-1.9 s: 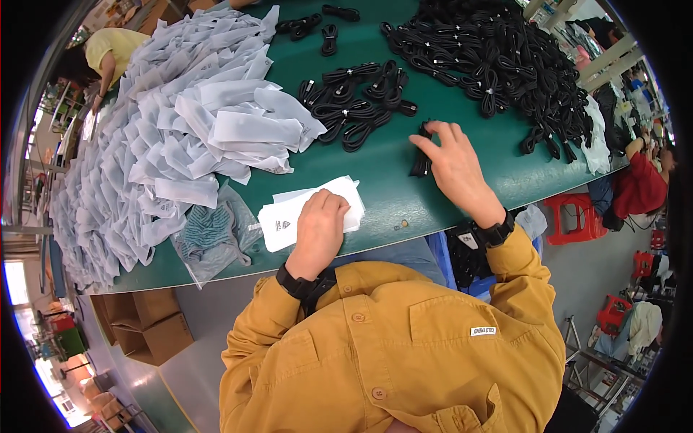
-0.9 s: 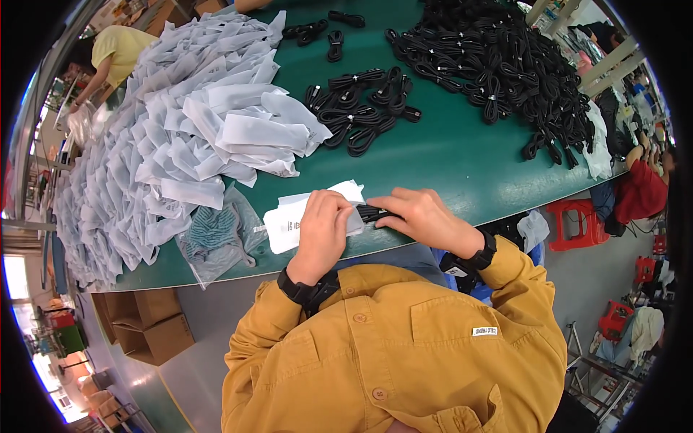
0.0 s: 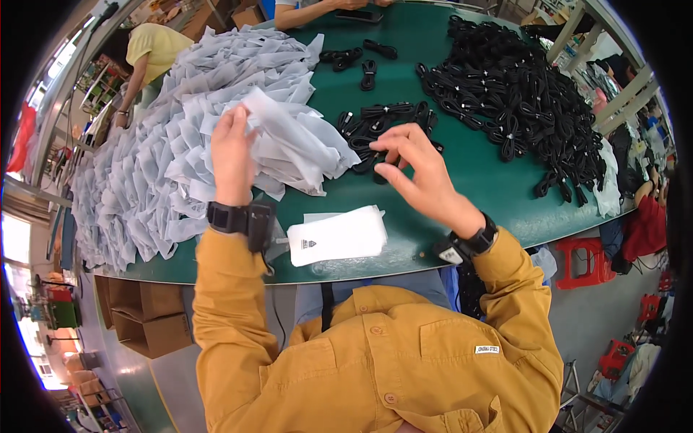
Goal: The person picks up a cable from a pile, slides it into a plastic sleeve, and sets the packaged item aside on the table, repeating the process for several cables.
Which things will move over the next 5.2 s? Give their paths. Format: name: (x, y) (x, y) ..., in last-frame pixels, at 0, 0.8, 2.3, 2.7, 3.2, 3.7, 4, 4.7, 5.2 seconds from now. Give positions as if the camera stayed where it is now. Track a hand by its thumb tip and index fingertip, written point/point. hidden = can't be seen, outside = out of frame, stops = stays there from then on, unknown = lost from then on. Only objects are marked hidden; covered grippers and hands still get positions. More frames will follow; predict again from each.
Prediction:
coiled black cable: hidden hidden (395, 200) (402, 215) (429, 215) (413, 218) (396, 243) (381, 225) (363, 210)
translucent plastic sleeve: (337, 236) (337, 236) (337, 236) (334, 238) (333, 239) (333, 240) (331, 241) (350, 237) (363, 216)
left hand: (255, 121)/(257, 112) (336, 167)/(350, 133) (375, 244)/(371, 236) (367, 235)/(362, 233) (366, 234)/(365, 233) (362, 235)/(361, 233) (360, 235)/(359, 232) (359, 217)/(355, 215) (352, 189)/(352, 195)
right hand: (380, 177)/(373, 145) (369, 170)/(352, 118) (406, 205)/(405, 191) (406, 223)/(402, 210) (411, 225)/(410, 212) (423, 230)/(426, 218) (408, 245)/(409, 234) (394, 231)/(388, 219) (377, 214)/(374, 202)

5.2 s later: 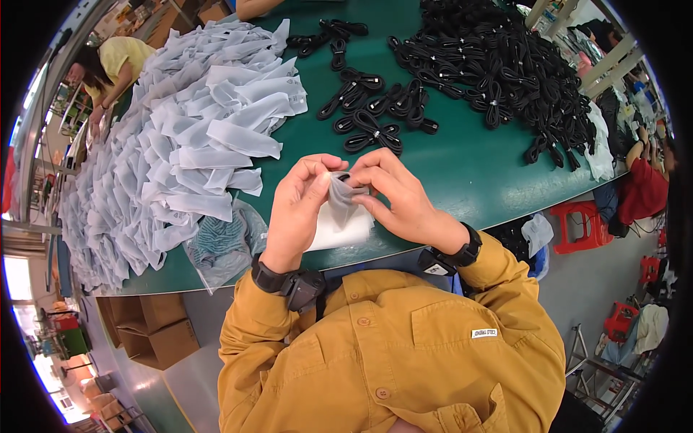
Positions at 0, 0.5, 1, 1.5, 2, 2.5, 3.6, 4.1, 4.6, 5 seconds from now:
coiled black cable: (344, 195) (287, 157) (250, 169) (250, 169) (250, 169) (250, 169) (250, 169) hidden hidden hidden
translucent plastic sleeve: (344, 201) (287, 157) (251, 169) stops
coiled black cable: (378, 132) (378, 132) (388, 151) (385, 207) (386, 208) (385, 209) (351, 195) (276, 130) stops
translucent plastic sleeve: hidden (319, 225) (319, 225) (317, 229) (316, 230) (318, 232) (346, 208) (276, 130) stops
coiled black cable: (368, 139) (368, 139) (368, 139) (368, 139) (368, 139) (368, 139) (368, 139) (372, 148) (377, 174) (379, 183)
left hand: (328, 175)/(329, 181) (238, 143)/(243, 134) (355, 223)/(354, 217) (350, 220)/(347, 220) (347, 220)/(347, 219) (347, 221)/(347, 219) (331, 185)/(334, 185) (210, 157)/(207, 147) (245, 260)/(238, 255) (327, 235)/(322, 225)
right hand: (358, 198)/(354, 186) (369, 135)/(369, 122) (397, 165)/(393, 143) (401, 220)/(389, 199) (403, 222)/(387, 203) (400, 221)/(387, 202) (368, 212)/(360, 189) (395, 166)/(384, 142) (400, 189)/(389, 165) (395, 195)/(387, 175)

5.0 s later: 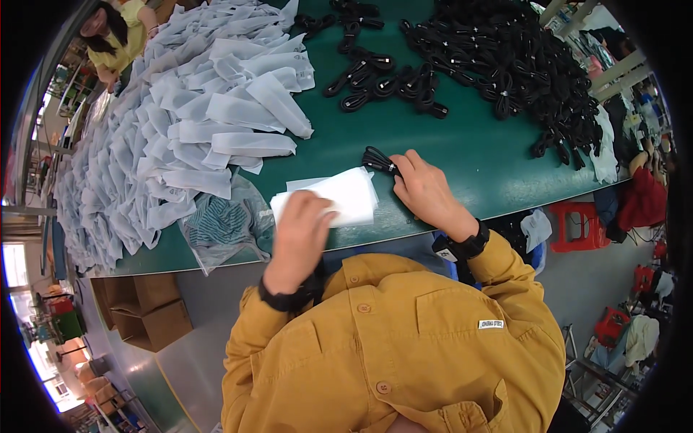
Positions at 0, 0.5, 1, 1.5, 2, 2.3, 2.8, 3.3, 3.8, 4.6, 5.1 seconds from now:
coiled black cable: (386, 163) (392, 185) (389, 215) (366, 192) (272, 107) (272, 107) (272, 107) (272, 107) (272, 107) hidden hidden
translucent plastic sleeve: (325, 200) (318, 208) (328, 215) (356, 206) (273, 107) (273, 107) (273, 107) (273, 107) (273, 107) (273, 107) hidden
coiled black cable: hidden hidden hidden (416, 87) (416, 87) (417, 119) (394, 186) (396, 196) (390, 214) (356, 209) (282, 137)
translucent plastic sleeve: hidden hidden hidden hidden (322, 204) (322, 204) (319, 207) (315, 212) (318, 213) (356, 215) (285, 138)
left hand: (328, 215)/(323, 204) (356, 201)/(351, 198) (364, 209)/(362, 206) (350, 188)/(345, 186) (231, 125)/(227, 117) (355, 201)/(352, 193) (350, 199)/(346, 199) (347, 202)/(343, 199) (349, 210)/(347, 206) (349, 188)/(346, 190) (290, 169)/(283, 152)
right hand: (400, 178)/(392, 156) (408, 200)/(395, 172) (400, 220)/(384, 199) (380, 205)/(374, 186) (426, 114)/(430, 103) (423, 140)/(430, 134) (421, 200)/(416, 197) (423, 205)/(420, 203) (417, 218)/(417, 212) (367, 202)/(365, 189) (437, 134)/(432, 119)

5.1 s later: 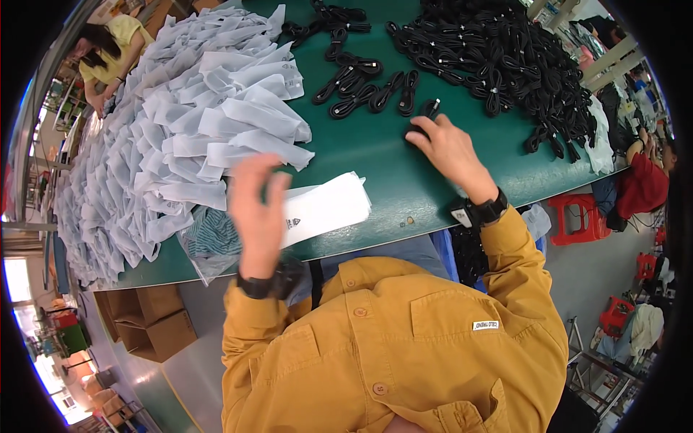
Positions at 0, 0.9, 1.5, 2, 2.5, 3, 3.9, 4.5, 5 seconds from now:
coiled black cable: (424, 117) (380, 193) (364, 204) (308, 151) (249, 121) (249, 121) (249, 121) hidden hidden
translucent plastic sleeve: (322, 209) (313, 215) (324, 217) (308, 151) (249, 121) (249, 121) (249, 121) (249, 121) hidden
coiled black cable: (408, 93) (408, 93) (408, 93) (408, 93) (400, 133) (388, 190) (386, 209) (330, 179) (249, 163)
translucent plastic sleeve: hidden hidden hidden (316, 211) (316, 211) (313, 215) (319, 219) (330, 180) (249, 163)
left hand: (281, 179)/(273, 162) (342, 203)/(339, 201) (347, 202)/(343, 199) (265, 126)/(276, 122) (341, 201)/(336, 189) (345, 205)/(342, 204) (350, 208)/(350, 206) (292, 162)/(295, 156) (354, 210)/(349, 202)
right hand: (427, 135)/(421, 120) (398, 197)/(384, 180) (376, 209)/(362, 193) (379, 120)/(365, 105) (407, 150)/(403, 139) (395, 200)/(386, 179) (390, 211)/(378, 197) (370, 175)/(358, 156) (391, 122)/(394, 105)

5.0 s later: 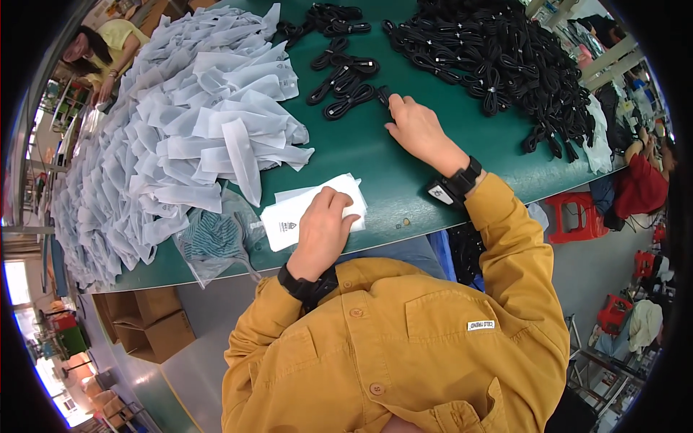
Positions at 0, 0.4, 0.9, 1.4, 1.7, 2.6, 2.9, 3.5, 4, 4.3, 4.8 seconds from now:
coiled black cable: (387, 100) (382, 179) (381, 209) (336, 176) (255, 119) (260, 152) (260, 152) hidden hidden hidden hidden
translucent plastic sleeve: (311, 212) (311, 214) (312, 219) (335, 183) (256, 118) (261, 157) stops
coiled black cable: (349, 102) (349, 102) (349, 102) (349, 102) (350, 106) (377, 206) (378, 214) (306, 161) (281, 104) stops
translucent plastic sleeve: hidden hidden hidden hidden (317, 212) (311, 216) (316, 220) (306, 160) (281, 104) stops
coiled black cable: (357, 65) (357, 65) (357, 65) (357, 65) (357, 65) (357, 65) (357, 65) (357, 65) (361, 69) (377, 130) (380, 208)
left hand: (351, 212)/(347, 204) (343, 208)/(340, 207) (347, 206)/(344, 205) (308, 168)/(310, 166) (255, 134)/(253, 120) (342, 204)/(340, 203) (351, 208)/(351, 206) (264, 134)/(269, 128) (350, 213)/(346, 205) (341, 207)/(337, 204) (348, 206)/(347, 206)
right hand: (389, 123)/(393, 106) (398, 188)/(386, 166) (396, 215)/(381, 201) (368, 173)/(352, 149) (353, 113)/(352, 98) (393, 202)/(387, 194) (381, 205)/(377, 195) (357, 175)/(343, 146) (371, 77)/(372, 66) (400, 131)/(395, 131) (400, 199)/(396, 200)

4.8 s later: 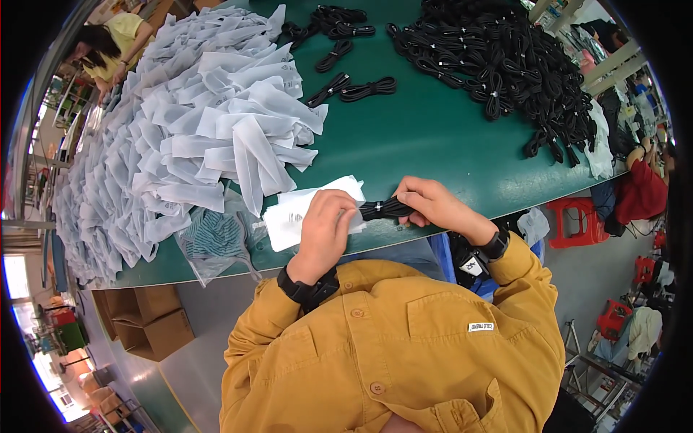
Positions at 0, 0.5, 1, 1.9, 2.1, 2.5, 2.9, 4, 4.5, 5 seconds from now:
coiled black cable: (381, 209) (361, 199) (269, 127) (254, 118) (254, 118) hidden hidden hidden hidden hidden
translucent plastic sleeve: (313, 220) (323, 215) (268, 127) (253, 115) stops
coiled black cable: (368, 89) (368, 89) (368, 89) (382, 168) (375, 194) (377, 213) (355, 171) (332, 114) stops
translucent plastic sleeve: hidden hidden (313, 214) (314, 216) (310, 215) (316, 220) (349, 189) (332, 114) stops
coiled black cable: hidden hidden hidden hidden hidden hidden hidden (373, 114) (384, 158) (374, 220)
left hand: (349, 207)/(348, 207) (342, 199)/(338, 197) (223, 116)/(225, 106) (343, 208)/(340, 207) (340, 204)/(336, 202) (350, 215)/(351, 213) (332, 183)/(333, 183) (360, 221)/(354, 212) (340, 200)/(338, 199) (346, 210)/(344, 208)
right hand: (401, 200)/(396, 201) (378, 207)/(368, 193) (359, 122)/(354, 99) (400, 176)/(396, 163) (399, 198)/(390, 185) (381, 217)/(376, 213) (357, 189)/(351, 166) (375, 135)/(370, 116) (392, 161)/(384, 150) (378, 209)/(373, 202)

